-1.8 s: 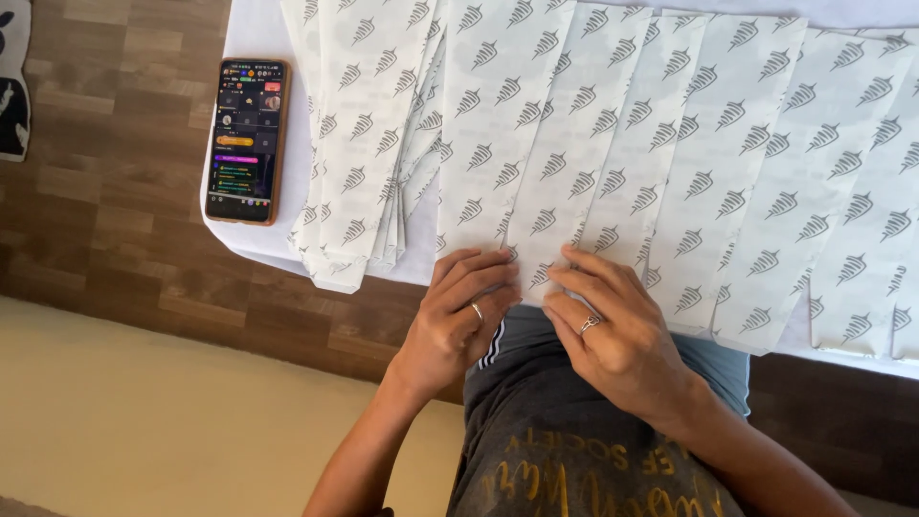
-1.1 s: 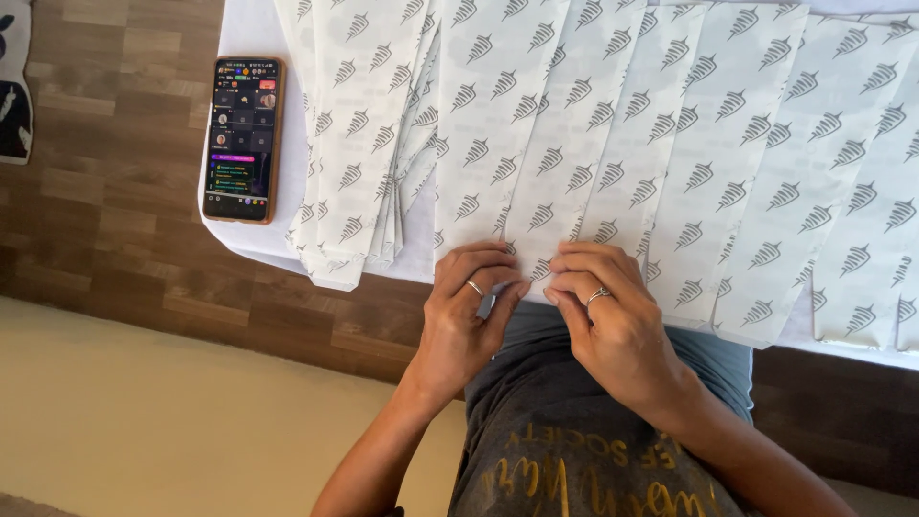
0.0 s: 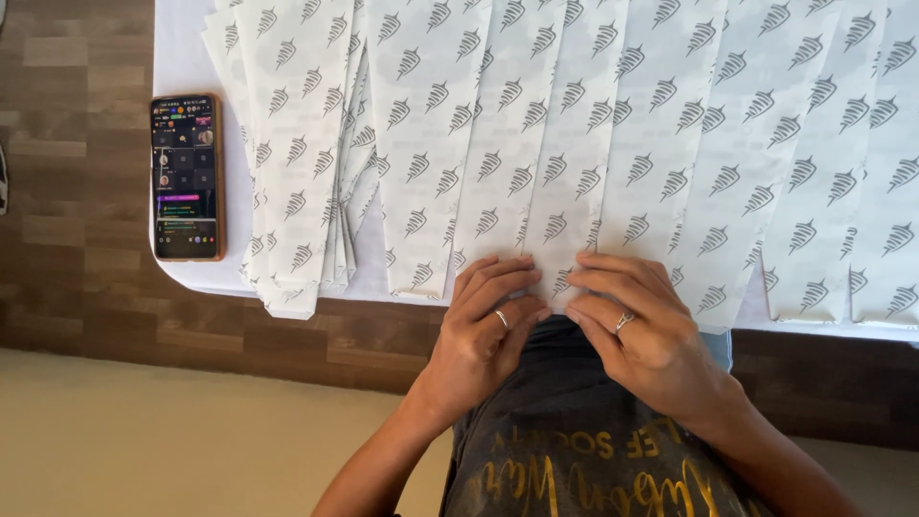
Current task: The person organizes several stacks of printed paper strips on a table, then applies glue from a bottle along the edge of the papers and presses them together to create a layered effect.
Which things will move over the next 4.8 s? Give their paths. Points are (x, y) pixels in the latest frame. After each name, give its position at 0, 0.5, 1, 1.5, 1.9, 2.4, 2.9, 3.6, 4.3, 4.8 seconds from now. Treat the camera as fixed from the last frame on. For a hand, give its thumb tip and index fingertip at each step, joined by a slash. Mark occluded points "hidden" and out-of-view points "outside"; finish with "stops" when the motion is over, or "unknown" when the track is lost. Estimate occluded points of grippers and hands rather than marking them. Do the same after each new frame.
left hand: (545, 310)/(540, 310) (540, 292)/(548, 291) (634, 330)/(636, 320) (715, 318)/(710, 317) (718, 311)/(722, 312) (722, 305)/(726, 311) (716, 296)/(721, 309) (627, 314)/(629, 306) (630, 296)/(635, 297) (626, 296)/(643, 292)
right hand: (567, 308)/(568, 304) (577, 291)/(577, 293) (690, 336)/(710, 310) (749, 319)/(743, 316) (748, 319)/(746, 307) (745, 305)/(755, 306) (745, 305)/(755, 304) (661, 321)/(670, 296) (664, 295)/(669, 303) (718, 294)/(710, 274)

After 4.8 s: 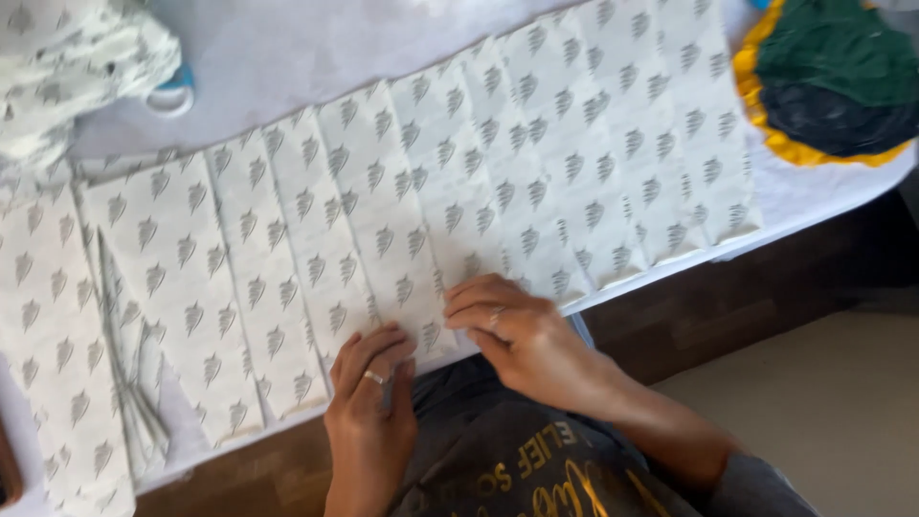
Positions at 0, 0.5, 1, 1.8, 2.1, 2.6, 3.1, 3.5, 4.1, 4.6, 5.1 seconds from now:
white glue bottle with red label and nozzle: hidden outside outside outside outside outside outside (916, 209) (833, 232) (832, 232) (825, 232)
left hand: (404, 358)/(414, 349) (596, 272)/(607, 265) (704, 227)/(721, 228) (691, 233)/(701, 239) (661, 240)/(665, 247) (593, 241)/(589, 239) (637, 234)/(639, 227) (683, 239)/(705, 243) (714, 254)/(725, 241) (706, 257)/(727, 234) (710, 259)/(728, 230)
right hand: (470, 325)/(456, 312) outside unknown

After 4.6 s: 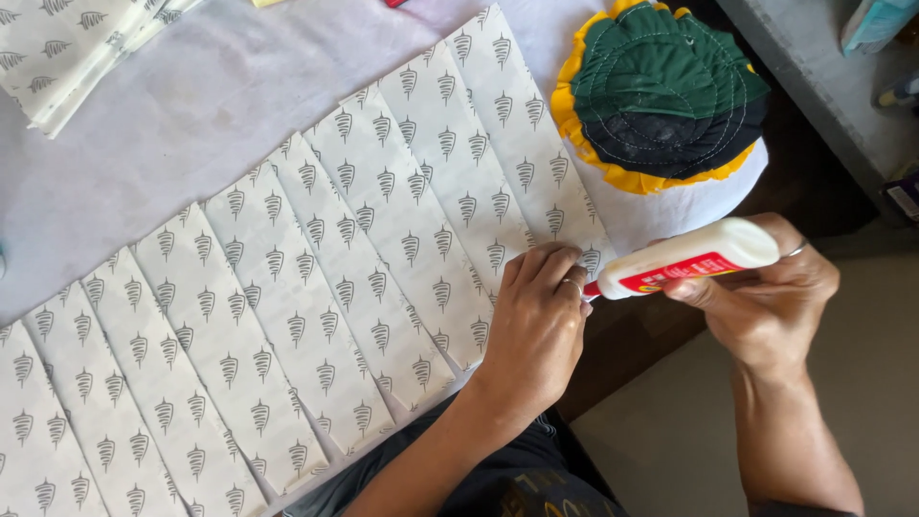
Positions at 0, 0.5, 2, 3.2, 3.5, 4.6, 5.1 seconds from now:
white glue bottle with red label and nozzle: (684, 263) (680, 261) (769, 237) (680, 278) (612, 294) (555, 329) (602, 311)
left hand: (574, 305)/(582, 282) (579, 305)/(584, 277) (531, 293)/(553, 277) (530, 315)/(522, 309) (500, 317)/(522, 305) (488, 382)/(469, 355) (469, 350)/(469, 350)
right hand: (676, 284)/(718, 247) (674, 283)/(716, 248) (768, 257)/(780, 228) (671, 301)/(718, 273) (613, 318)/(648, 272) (543, 360)/(571, 303) (594, 337)/(628, 291)

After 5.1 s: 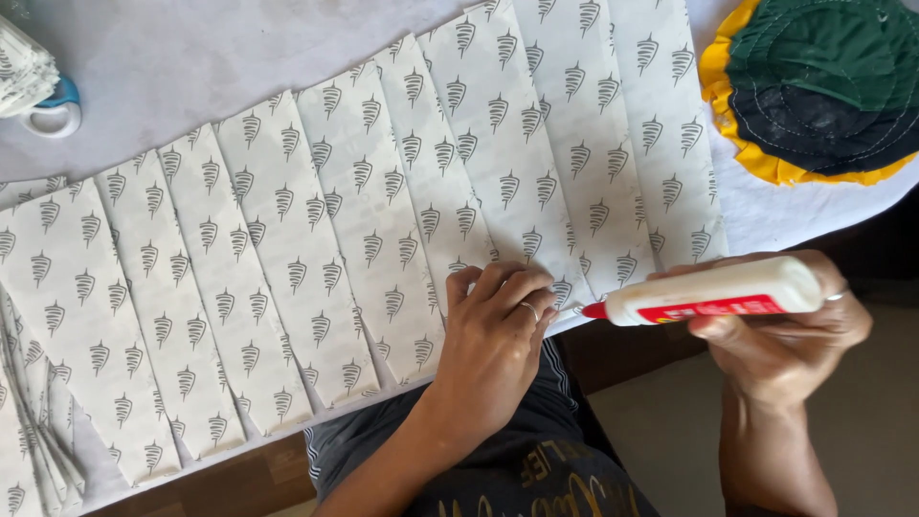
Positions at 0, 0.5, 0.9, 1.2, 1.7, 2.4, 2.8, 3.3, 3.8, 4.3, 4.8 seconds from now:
white glue bottle with red label and nozzle: (711, 294) (708, 285) (699, 308) (617, 315) (633, 312) (637, 310) (582, 319) (474, 351) (535, 343) (544, 338) (446, 354)
left hand: (549, 306)/(551, 305) (511, 309)/(550, 298) (477, 331)/(480, 327) (491, 358)/(475, 337) (488, 350)/(478, 331) (441, 340)/(474, 327) (400, 361)/(394, 365) (420, 402)/(396, 360) (406, 374)/(395, 362) (371, 365)/(387, 360) (306, 409)/(297, 417)
right hand: (701, 319)/(752, 279) (702, 304)/(745, 280) (697, 325)/(719, 314) (608, 339)/(649, 307) (627, 335)/(673, 301) (635, 331)/(676, 294) (582, 339)/(613, 297) (471, 373)/(493, 329) (537, 359)/(570, 323) (546, 354)/(581, 316) (441, 378)/(474, 333)

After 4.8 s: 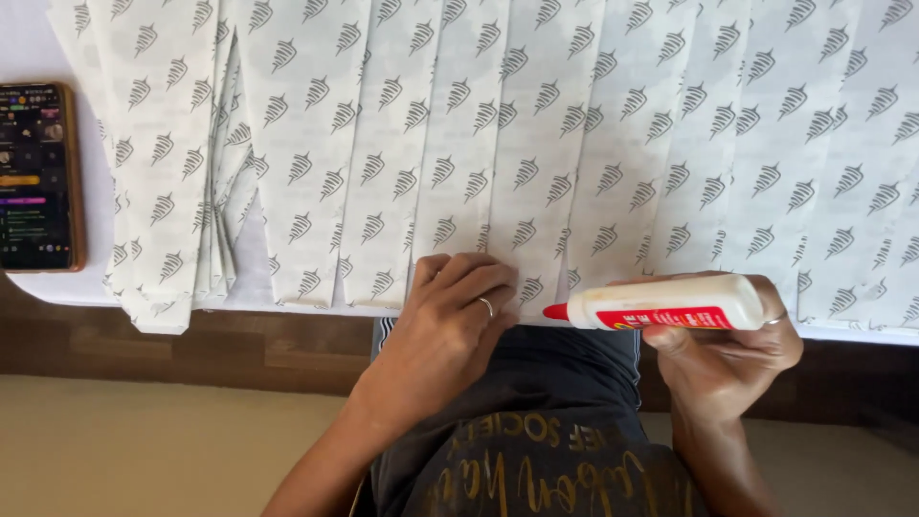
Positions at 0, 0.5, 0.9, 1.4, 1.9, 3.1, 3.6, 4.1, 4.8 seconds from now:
white glue bottle with red label and nozzle: (662, 306) (596, 305) (672, 317) (633, 312) (597, 292) (507, 295) (592, 288) (466, 280) (487, 279)
left hand: (512, 301)/(504, 305) (511, 324)/(507, 290) (512, 296)/(517, 287) (476, 292)/(517, 281) (429, 288)/(416, 299) (402, 282)/(427, 273) (364, 277)/(378, 268) (353, 311)/(344, 280) (348, 294)/(343, 281)
right hand: (654, 326)/(700, 297) (580, 322)/(618, 284) (658, 327)/(714, 311) (620, 326)/(670, 299) (585, 309)/(629, 277) (492, 317)/(532, 269) (583, 302)/(624, 275) (453, 298)/(490, 256) (472, 299)/(509, 254)

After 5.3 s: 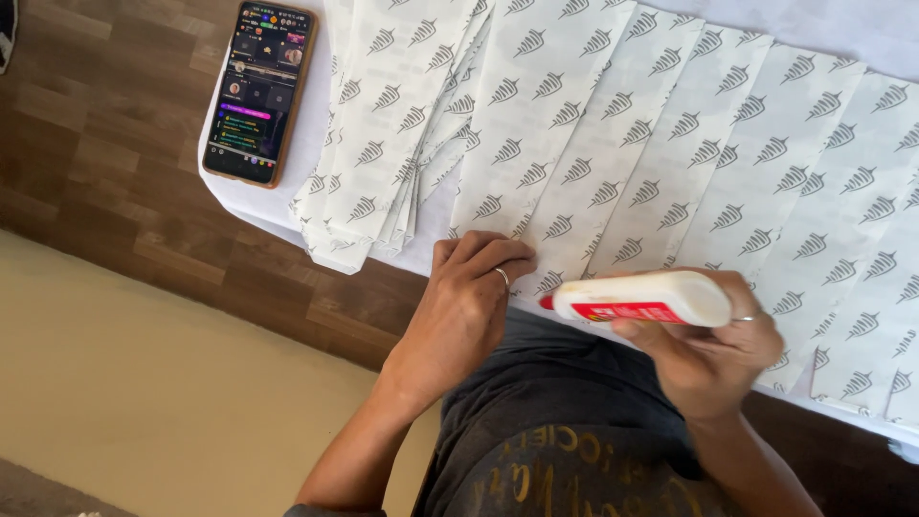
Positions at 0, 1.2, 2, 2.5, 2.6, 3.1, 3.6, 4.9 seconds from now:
white glue bottle with red label and nozzle: (639, 300) (537, 261) (518, 257) (738, 273) (840, 290) outside outside outside
left hand: (497, 275)/(533, 262) (457, 286)/(451, 238) (417, 261)/(452, 238) (447, 270)/(471, 240) (498, 253)/(507, 246) (768, 304)/(754, 301) outside outside
right hand: (620, 315)/(671, 278) (518, 276)/(560, 240) (500, 274)/(547, 238) (753, 288)/(762, 264) (884, 304)/(890, 276) outside outside outside

